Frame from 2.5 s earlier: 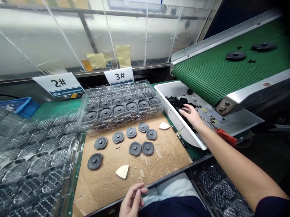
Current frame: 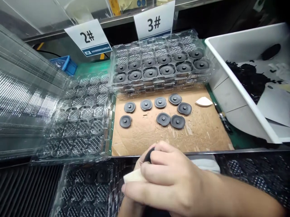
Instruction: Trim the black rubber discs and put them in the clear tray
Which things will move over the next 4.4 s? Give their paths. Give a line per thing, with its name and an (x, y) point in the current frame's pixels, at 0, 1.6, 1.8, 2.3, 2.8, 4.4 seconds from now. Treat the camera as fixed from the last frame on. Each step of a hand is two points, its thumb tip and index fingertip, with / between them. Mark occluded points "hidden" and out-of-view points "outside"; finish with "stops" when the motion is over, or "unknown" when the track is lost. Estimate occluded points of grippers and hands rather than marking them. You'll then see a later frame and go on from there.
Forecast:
black rubber disc: (149, 156) (131, 157) (133, 154) (147, 154) (162, 154) (154, 161)
cream wedge-shaped sponge: (134, 177) (121, 144) (133, 166) (162, 151) (152, 139) (142, 149)
left hand: (149, 164)/(151, 144) (126, 162)/(132, 142) (131, 164)/(133, 141) unknown
right hand: (149, 175)/(133, 174) (126, 154)/(120, 154) (133, 161)/(124, 161) (164, 151)/(156, 152) (169, 139)/(156, 139) (158, 146)/(142, 151)

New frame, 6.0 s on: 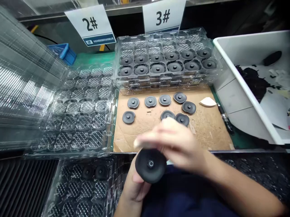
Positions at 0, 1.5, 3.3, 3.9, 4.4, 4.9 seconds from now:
black rubber disc: hidden (179, 152) hidden hidden hidden (75, 172)
black rubber disc: hidden hidden hidden hidden (219, 127) (184, 155)
cream wedge-shaped sponge: (141, 144) (149, 132) stops
right hand: (152, 143)/(139, 145) (184, 139)/(176, 140) (199, 118)/(189, 117) outside (208, 153)/(204, 115) (178, 186)/(178, 134)

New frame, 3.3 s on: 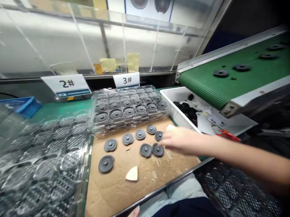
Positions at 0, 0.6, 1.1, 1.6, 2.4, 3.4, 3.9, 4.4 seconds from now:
black rubber disc: (221, 74) (220, 69) (174, 152) (160, 185) (117, 203) (147, 180) hidden hidden
cream wedge-shaped sponge: (132, 174) (132, 174) (132, 174) (132, 174) (134, 187) (139, 196) (152, 175) (141, 170)
right hand: (165, 147)/(160, 148) (212, 64)/(221, 63) (178, 175)/(165, 145) outside/(153, 167) (134, 186)/(128, 186) (157, 189)/(145, 188) (161, 177)/(149, 183) (153, 169)/(143, 171)

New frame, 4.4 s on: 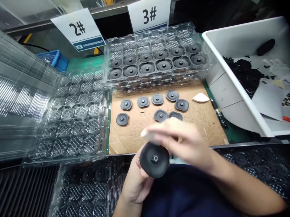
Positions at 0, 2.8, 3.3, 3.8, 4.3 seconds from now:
black rubber disc: hidden (161, 158) (162, 147) (179, 170) hidden
cream wedge-shaped sponge: (147, 134) (162, 131) (144, 156) (178, 162) hidden
right hand: (160, 139)/(147, 137) (166, 135)/(159, 131) (162, 161)/(148, 154) (186, 167)/(171, 162) (157, 165)/(143, 167)

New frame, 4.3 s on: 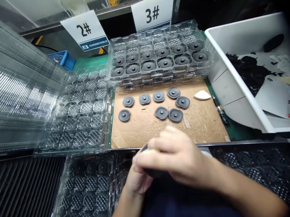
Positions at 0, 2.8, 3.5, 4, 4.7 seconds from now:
black rubber disc: hidden hidden hidden (257, 59) (182, 152)
right hand: (153, 150)/(140, 153) (154, 139)/(151, 140) (250, 85)/(252, 79) (249, 64)/(265, 56) (180, 143)/(164, 140)

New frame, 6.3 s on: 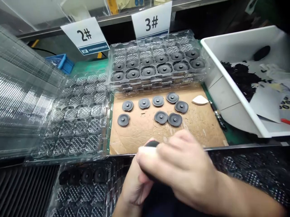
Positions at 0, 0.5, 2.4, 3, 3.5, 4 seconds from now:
black rubber disc: (142, 156) (163, 155) (143, 163) (146, 156) (147, 151) (141, 152)
cream wedge-shaped sponge: (144, 150) (161, 128) (136, 143) (128, 173) (133, 162) (153, 128)
right hand: (161, 164)/(147, 161) (168, 133)/(157, 130) (143, 144)/(133, 147) (143, 165)/(131, 170) (151, 163)/(135, 168) (155, 133)/(146, 132)

